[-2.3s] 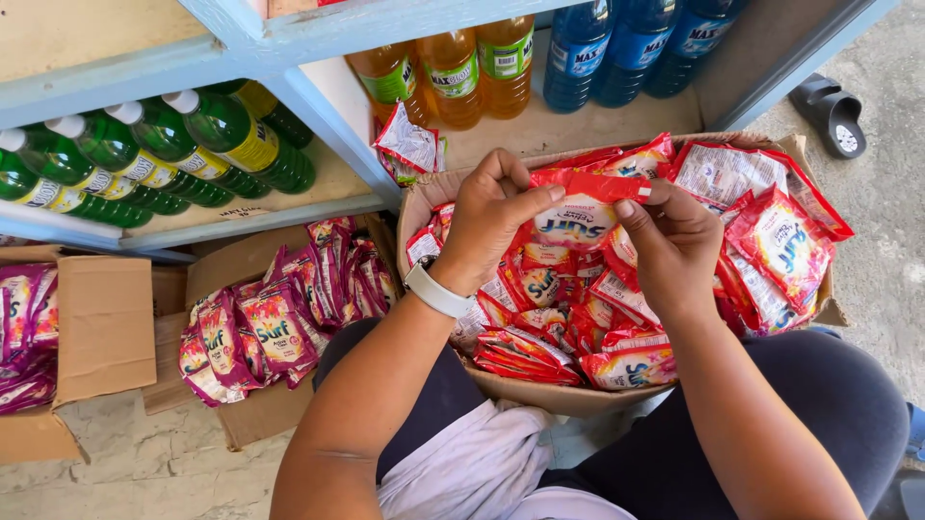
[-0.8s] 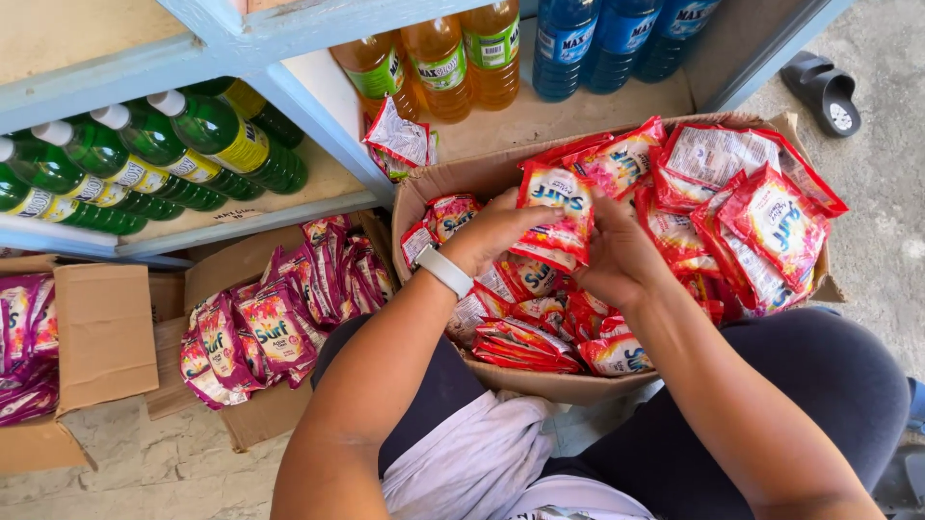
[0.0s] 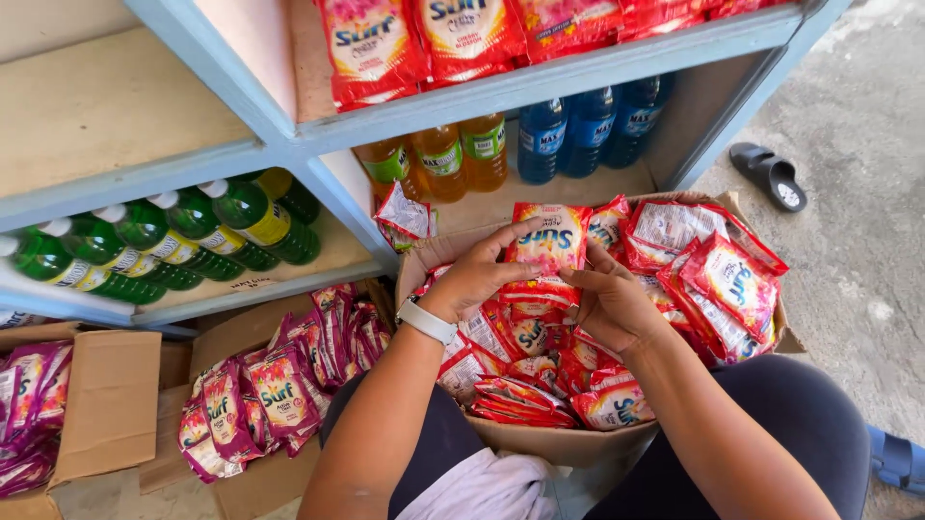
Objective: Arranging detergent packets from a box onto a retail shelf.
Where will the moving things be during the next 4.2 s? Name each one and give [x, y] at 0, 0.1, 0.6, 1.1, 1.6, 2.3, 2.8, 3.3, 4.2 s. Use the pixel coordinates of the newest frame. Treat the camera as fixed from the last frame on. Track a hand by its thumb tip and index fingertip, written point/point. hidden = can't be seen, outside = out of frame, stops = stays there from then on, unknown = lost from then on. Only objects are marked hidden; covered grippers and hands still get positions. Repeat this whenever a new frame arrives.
folded bunch of red Surf sachets: [548, 246] [550, 244] [554, 134] outside [563, 21] hidden hidden hidden hidden
folded bunch of red Surf sachets: [731, 282] [731, 282] [731, 282] [731, 282] [731, 282] [731, 282] [731, 282] [733, 285] [636, 304]
left hand: [538, 268]/[545, 220] [534, 265]/[543, 222] [537, 160]/[544, 90] [544, 13]/outside outside unknown
right hand: [569, 269]/[565, 230] [571, 268]/[566, 230] [594, 145]/[575, 111] [607, 30]/[601, 27] [624, 60]/[629, 39] [698, 179]/[683, 155] [737, 184]/[724, 156] [817, 185]/[802, 174] [691, 194]/[681, 189]

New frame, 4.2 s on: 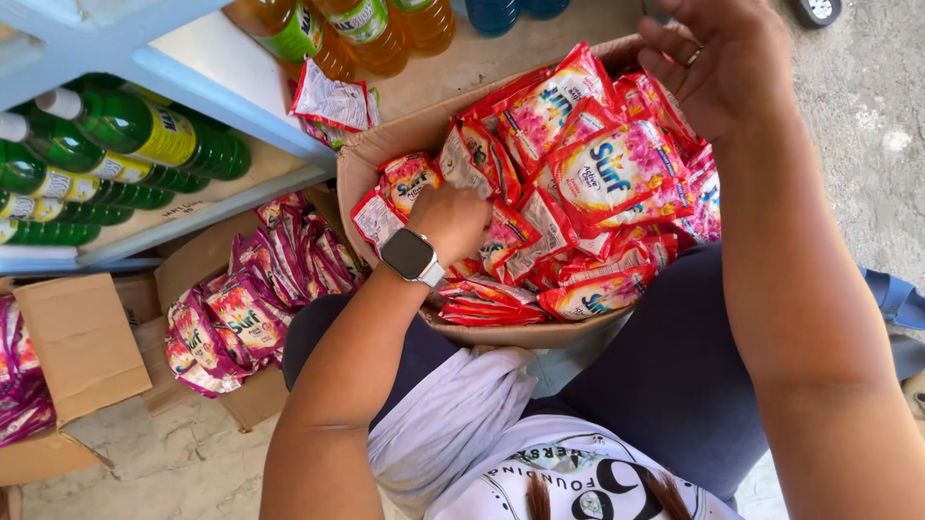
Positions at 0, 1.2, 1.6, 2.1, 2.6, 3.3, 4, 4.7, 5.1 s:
folded bunch of red Surf sachets: [619, 170] [558, 123] [515, 160] [531, 125] [512, 124] [510, 149] [481, 119] [520, 111] [540, 162]
left hand: [476, 232]/[475, 229] [535, 215]/[520, 111] [502, 160]/[508, 99] [469, 113]/[461, 68] [481, 120]/[471, 89] [500, 154]/[486, 95] [437, 85]/[448, 67] [499, 128]/[469, 65] [501, 146]/[526, 130]
right hand: outside [601, 107]/[598, 94] [558, 186]/[538, 158] [573, 92]/[560, 83] [551, 106]/[562, 76] [566, 118]/[583, 114] [553, 93]/[468, 140] [571, 84]/[493, 134] [568, 165]/[529, 147]

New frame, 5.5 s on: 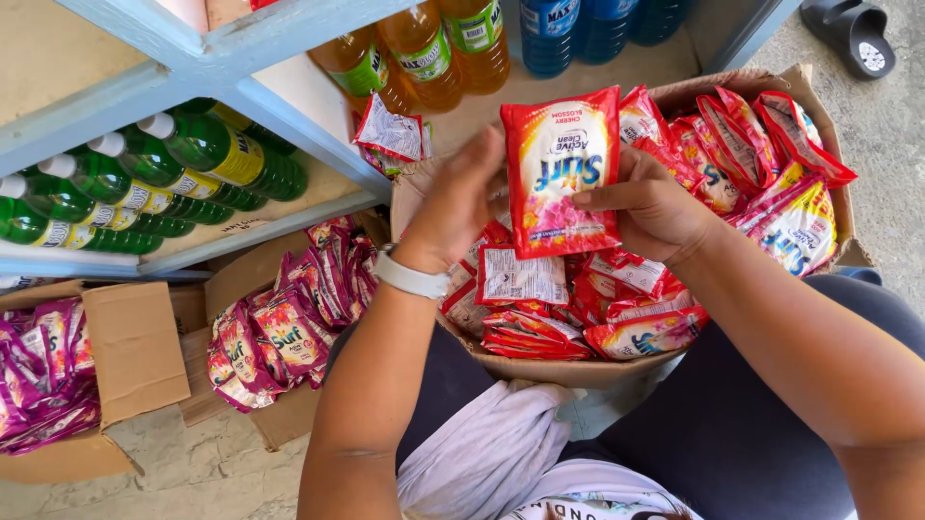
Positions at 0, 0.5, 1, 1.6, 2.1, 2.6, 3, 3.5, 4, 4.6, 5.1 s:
folded bunch of red Surf sachets: [562, 173] [579, 165] [553, 186] [559, 196] [556, 209] [525, 194] [544, 186] [541, 175] [552, 166] [537, 151] outside
left hand: [508, 150]/[512, 128] [560, 190]/[546, 148] [524, 163]/[527, 155] [533, 164]/[539, 155] [530, 157]/[530, 138] [476, 133]/[504, 144] [525, 169]/[510, 151] [536, 174]/[504, 131] [548, 171]/[530, 133] [514, 165]/[507, 115] outside
right hand: [577, 204]/[559, 162] [587, 192]/[576, 162] [585, 172]/[572, 147] [590, 161]/[577, 158] [580, 162]/[569, 164] [543, 200]/[536, 181] [556, 193]/[548, 190] [549, 197]/[546, 172] [570, 176]/[560, 164] [569, 152]/[555, 143] outside

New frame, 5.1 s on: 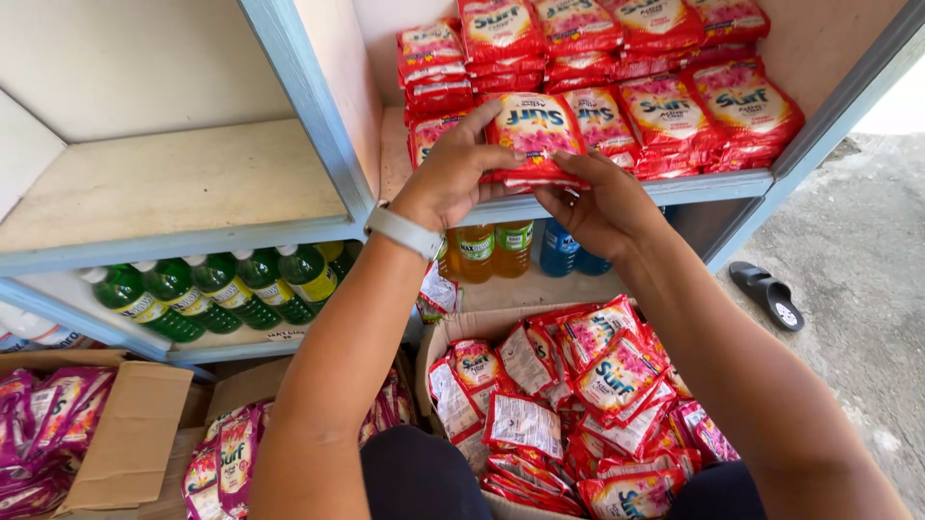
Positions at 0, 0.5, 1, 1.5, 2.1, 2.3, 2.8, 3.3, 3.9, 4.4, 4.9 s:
folded bunch of red Surf sachets: [533, 137] [529, 123] [513, 134] [511, 136] hidden hidden hidden hidden hidden hidden hidden
folded bunch of red Surf sachets: [617, 378] [617, 378] [617, 378] [617, 378] [617, 378] [617, 378] [614, 370] [601, 332] [592, 324] [583, 346] [577, 348]
left hand: [519, 157]/[506, 105] [515, 135]/[505, 93] [505, 114]/[499, 88] [513, 132]/[518, 123] [562, 238]/[576, 214] [582, 319]/[590, 304] [582, 369]/[588, 346] [592, 343]/[589, 327] [593, 331]/[574, 314] [570, 327]/[557, 314] [573, 329]/[565, 328]
right hand: [564, 156]/[554, 150] [567, 162]/[577, 142] [515, 133]/[518, 107] [519, 134]/[519, 108] [578, 264]/[575, 220] [596, 321]/[590, 296] [621, 365]/[614, 326] [614, 335]/[610, 296] [620, 321]/[622, 307] [615, 316]/[615, 319] [603, 338]/[608, 326]

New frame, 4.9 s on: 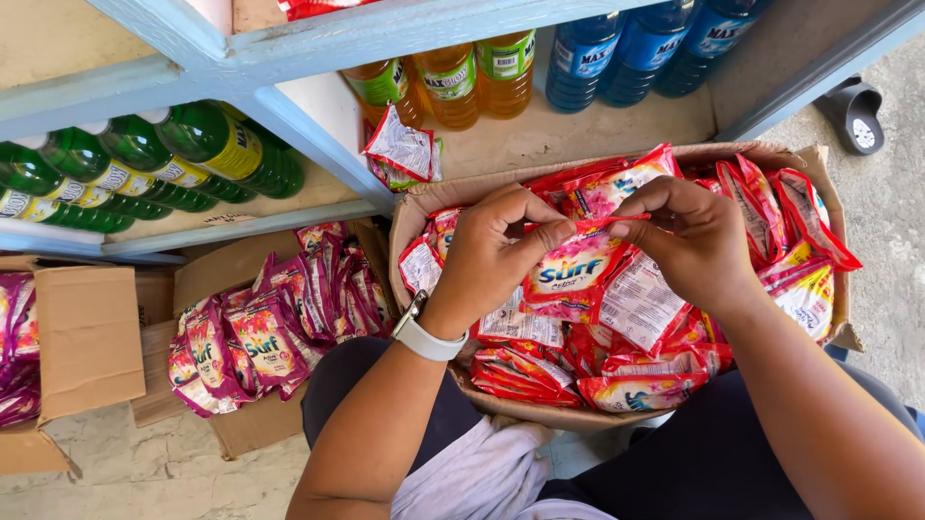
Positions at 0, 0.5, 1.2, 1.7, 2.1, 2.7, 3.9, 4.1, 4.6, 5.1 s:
folded bunch of red Surf sachets: [572, 266] [556, 191] [631, 277] [600, 226] [615, 192] [557, 243] [556, 275] [555, 263] [553, 244] [569, 243]
left hand: [570, 232]/[558, 229] [562, 219]/[548, 188] [634, 354]/[642, 326] [590, 236]/[555, 175] [582, 231]/[544, 189] [564, 256]/[489, 134] [541, 221]/[501, 151] [531, 201]/[514, 177] [540, 221]/[533, 179] [572, 247]/[579, 191]
right hand: [615, 233]/[625, 217] [649, 183]/[643, 190] [638, 202]/[592, 204] [628, 211]/[587, 197] [644, 194]/[618, 177] [558, 277]/[542, 239] [552, 277]/[547, 246] [561, 243]/[543, 250] [579, 228]/[572, 228] [622, 202]/[630, 171]

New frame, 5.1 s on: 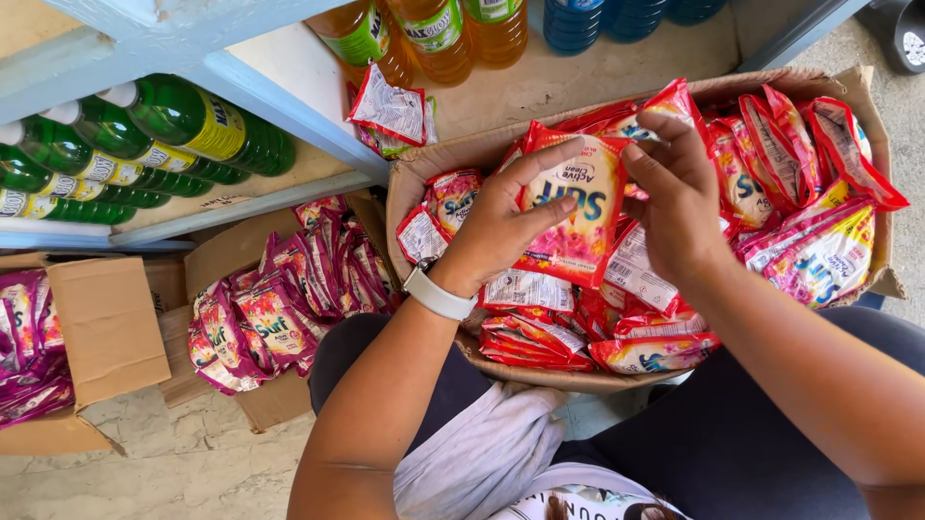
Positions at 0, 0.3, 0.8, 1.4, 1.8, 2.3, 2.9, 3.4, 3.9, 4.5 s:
folded bunch of red Surf sachets: [569, 205] [570, 230] [571, 249] [567, 219] [565, 224] [577, 218] [566, 185] [568, 199] [575, 179] [581, 165]
left hand: [576, 209]/[581, 146] [569, 221]/[589, 161] [569, 240]/[598, 184] [564, 215]/[580, 153] [570, 222]/[585, 163] [570, 218]/[584, 149] [565, 208]/[560, 129] [555, 208]/[547, 151] [566, 210]/[548, 122] [578, 210]/[569, 130]
right hand: [630, 155]/[640, 120] [641, 191]/[626, 155] [651, 222]/[653, 199] [649, 159]/[659, 152] [645, 183]/[648, 173] [657, 155]/[664, 149] [654, 141]/[602, 141] [594, 186]/[581, 186] [601, 162]/[581, 144] [600, 195]/[590, 135]

